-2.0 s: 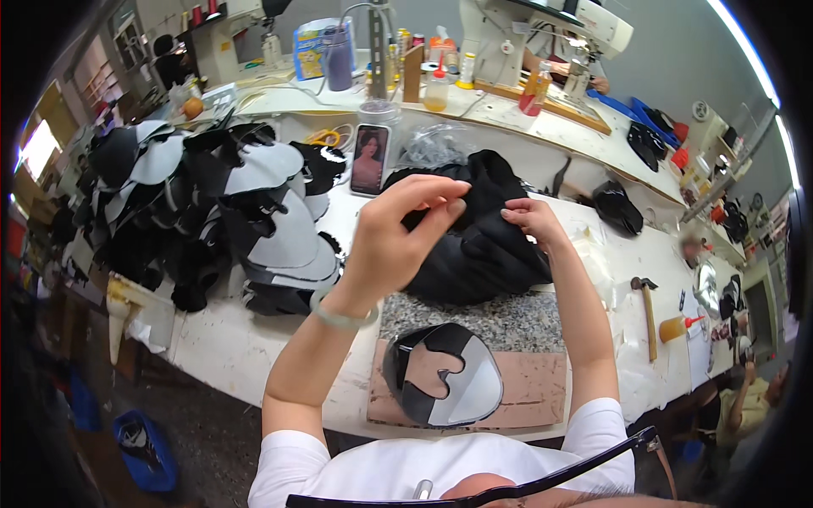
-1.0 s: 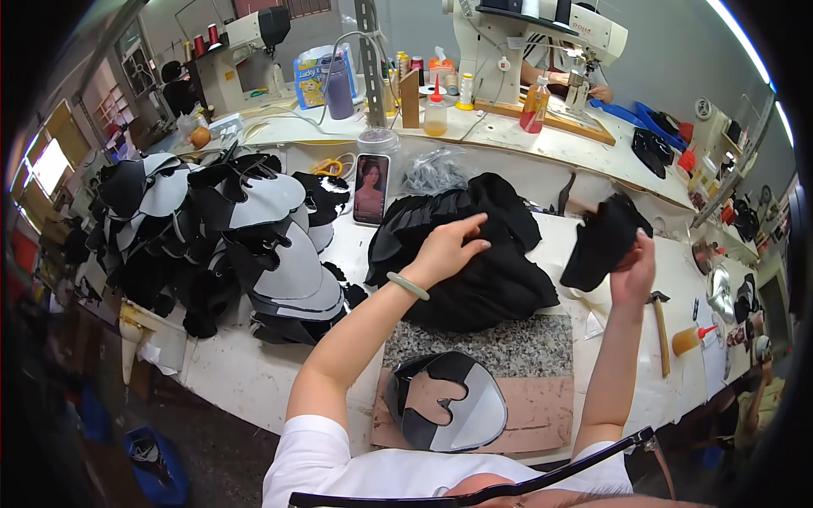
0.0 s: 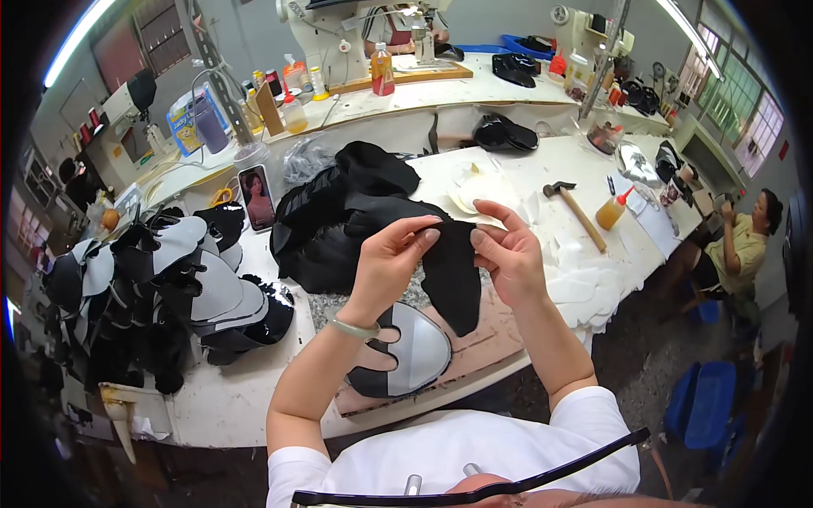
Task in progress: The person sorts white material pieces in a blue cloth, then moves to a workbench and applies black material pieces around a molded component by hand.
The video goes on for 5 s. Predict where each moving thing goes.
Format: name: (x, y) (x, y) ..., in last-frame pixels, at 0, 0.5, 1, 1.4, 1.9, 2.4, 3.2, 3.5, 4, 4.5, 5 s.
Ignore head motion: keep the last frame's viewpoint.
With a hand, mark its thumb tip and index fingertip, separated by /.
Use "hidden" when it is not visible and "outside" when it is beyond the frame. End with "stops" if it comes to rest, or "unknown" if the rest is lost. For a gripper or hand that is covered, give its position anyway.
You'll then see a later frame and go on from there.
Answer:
black and grey shoe upper: (406, 352) (406, 352) (406, 352) (406, 352) (390, 353) (385, 371) (391, 327) (395, 334) (378, 339) (377, 349) (396, 331)
black fabric lining piece: (452, 273) (434, 275) (438, 266) (521, 248) (512, 287) (430, 293) (430, 293) (430, 293) (489, 249) (432, 319) (415, 327)
black fabric lining piece: (447, 260) (397, 266) (407, 252) (340, 201) stops
left hand: (432, 237)/(435, 222) (378, 227)/(390, 222) (386, 211)/(397, 206) (298, 202)/(287, 191) (354, 360)/(331, 335) (323, 387)/(343, 374) (407, 368)/(400, 334) (401, 348)/(403, 328) (341, 347)/(363, 331) (382, 347)/(397, 333) (400, 338)/(413, 324)
right hand: (477, 234)/(477, 207) (454, 272)/(454, 266) (447, 271)/(451, 249) (531, 259)/(537, 226) (564, 256)/(542, 214) (396, 350)/(403, 322) (416, 355)/(415, 332) (427, 353)/(423, 336) (505, 201)/(505, 190) (396, 367)/(406, 337) (412, 372)/(421, 343)

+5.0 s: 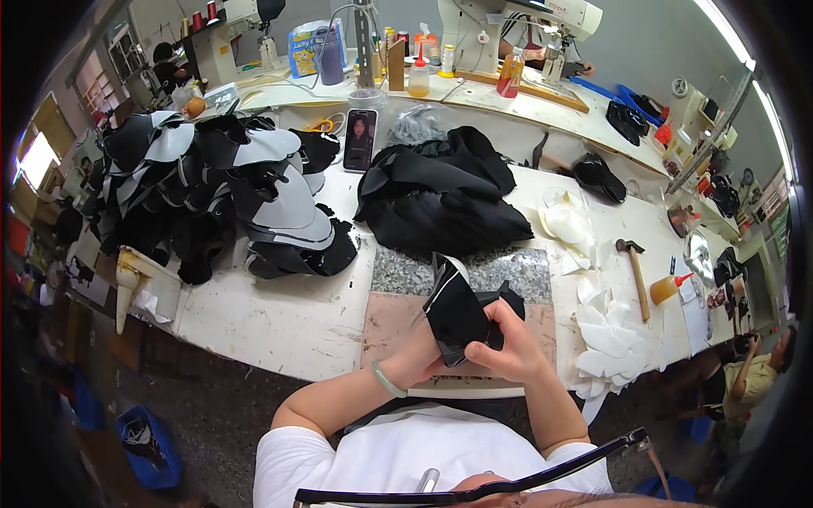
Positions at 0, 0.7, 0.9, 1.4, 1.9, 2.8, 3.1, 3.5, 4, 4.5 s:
black and grey shoe upper: (453, 311) (517, 304) (534, 312) (532, 310) (525, 309) (455, 312) (460, 301) (455, 300) (469, 345) (463, 344)
black fabric lining piece: (503, 305) (497, 293) (512, 293) (517, 295) (512, 293) (512, 308) (460, 315) (501, 301) (466, 296) (454, 298)
left hand: (464, 317)/(476, 309) (481, 289)/(496, 299) (524, 303)/(533, 313) (518, 319)/(530, 329) (507, 323)/(524, 331) (442, 363)/(448, 348) (446, 357)/(450, 332) (435, 344)/(439, 330) (435, 382)/(437, 374) (431, 389)/(436, 378)
right hand: (462, 351)/(478, 329) (534, 340)/(536, 306) (558, 348)/(559, 317) (549, 346)/(550, 316) (538, 346)/(542, 317) (463, 366)/(471, 324) (473, 362)/(476, 313) (461, 352)/(461, 315) (462, 371)/(460, 342) (451, 365)/(458, 337)

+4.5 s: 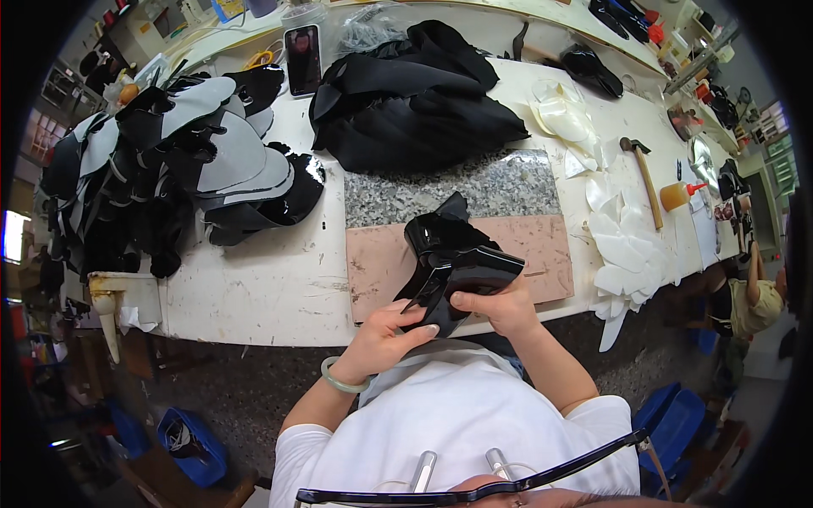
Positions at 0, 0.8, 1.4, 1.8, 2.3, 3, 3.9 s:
black and grey shoe upper: (465, 271) (462, 267) (445, 212) (459, 194) (441, 197) (390, 175) (412, 167)
black fabric lining piece: (445, 229) (441, 310) (450, 266) (472, 245) (455, 235) (447, 183) (464, 189)
left hand: (436, 335)/(440, 320) (431, 321)/(431, 321) (429, 244)/(441, 235) (444, 229)/(451, 232) (446, 223)/(443, 215) (359, 173)/(370, 175) (371, 150)/(379, 157)
right hand: (454, 304)/(458, 269) (449, 283)/(452, 262) (457, 248)/(464, 179) (473, 203)/(483, 141) (468, 187)/(473, 145) (436, 213)/(452, 194) (482, 214)/(500, 212)

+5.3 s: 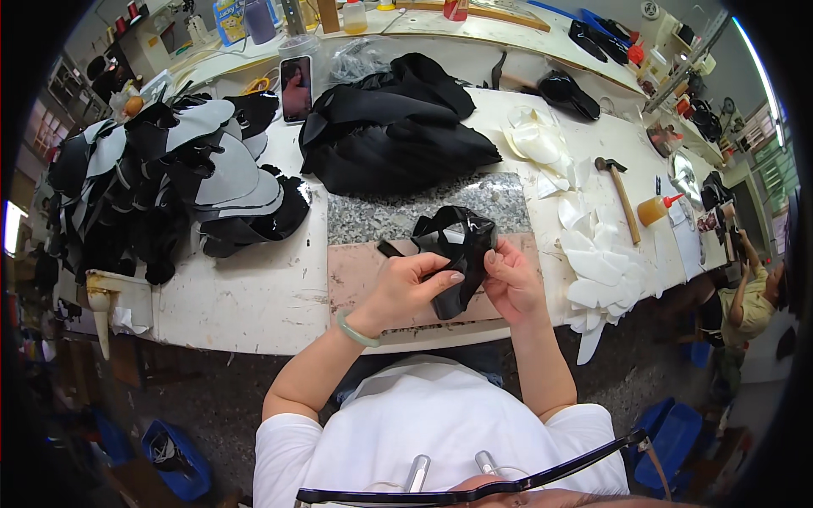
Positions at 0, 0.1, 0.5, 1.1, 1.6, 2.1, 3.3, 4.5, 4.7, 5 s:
black and grey shoe upper: (457, 248) (459, 247) (452, 247) (439, 214) (407, 231) (431, 238) (441, 263) (417, 286) (430, 294) (436, 286)
black fabric lining piece: (452, 286) (452, 285) (451, 282) (439, 251) (422, 255) (445, 271) (433, 311) (404, 297) (393, 299) (398, 313)
left hand: (456, 281)/(457, 270) (456, 277)/(453, 261) (453, 285)/(452, 267) (387, 254)/(370, 219) (376, 246)/(376, 218) (384, 266)/(416, 236) (409, 278)/(419, 261) (368, 298)/(376, 279) (368, 300)/(371, 280) (373, 323)/(377, 277)
right hand: (492, 251)/(483, 239) (492, 247)/(482, 235) (487, 238)/(474, 228) (396, 288)/(394, 278) (452, 235)/(469, 192) (450, 228)/(446, 201) (447, 288)/(449, 270) (413, 292)/(416, 273) (398, 305)/(407, 284) (393, 295)/(396, 282)

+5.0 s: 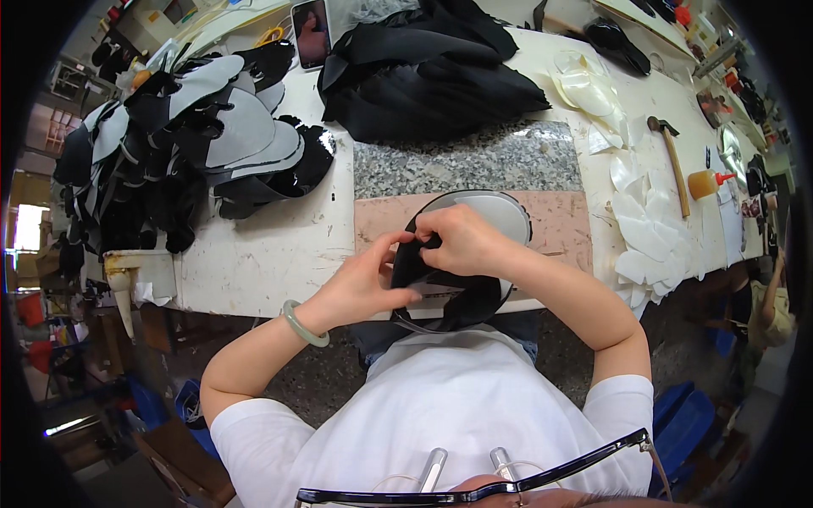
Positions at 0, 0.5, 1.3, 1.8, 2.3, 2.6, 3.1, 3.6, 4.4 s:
black and grey shoe upper: (476, 248) (457, 259) (454, 291) (454, 284) (448, 255) (451, 242) (454, 246) (453, 252) (444, 256)
black fabric lining piece: (432, 277) (431, 302) (434, 303) (439, 303) (444, 291) (453, 286) (464, 287) (461, 265) (438, 277)
left hand: (404, 288)/(409, 236) (409, 318)/(415, 296) (424, 333)/(431, 314) (426, 315)/(432, 326) (419, 282)/(408, 241) (415, 284)/(431, 262) (421, 282)/(431, 261) (434, 284)/(436, 239) (403, 293)/(413, 237)
right hand: (427, 256)/(430, 241) (433, 304)/(424, 288) (421, 280)/(419, 264) (419, 280)/(418, 260) (439, 288)/(435, 260) (491, 306)/(461, 256) (507, 279)/(492, 261) (473, 264)/(467, 264) (468, 285)/(464, 275)

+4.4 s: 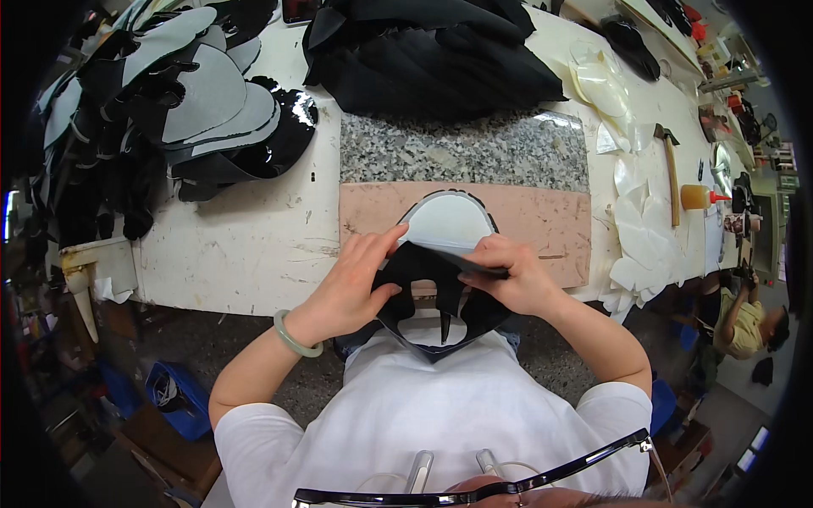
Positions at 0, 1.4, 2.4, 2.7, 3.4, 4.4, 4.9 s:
black and grey shoe upper: (442, 254) (442, 270) (476, 226) (464, 227) (467, 250) (467, 258) (466, 261)
black fabric lining piece: (434, 277) (442, 252) (463, 251) (459, 260) (443, 248) (439, 256) (442, 262)
left hand: (394, 292)/(410, 232) (388, 258)/(420, 242) (433, 203)/(437, 181) (419, 224)/(425, 199) (448, 207)/(445, 185) (456, 219)/(454, 206) (473, 215)/(472, 200)
right hand: (466, 286)/(462, 274) (459, 236)/(472, 231) (501, 228)/(503, 205) (479, 239)/(481, 220) (475, 208)/(491, 197) (504, 237)/(508, 219) (504, 228)/(500, 209)

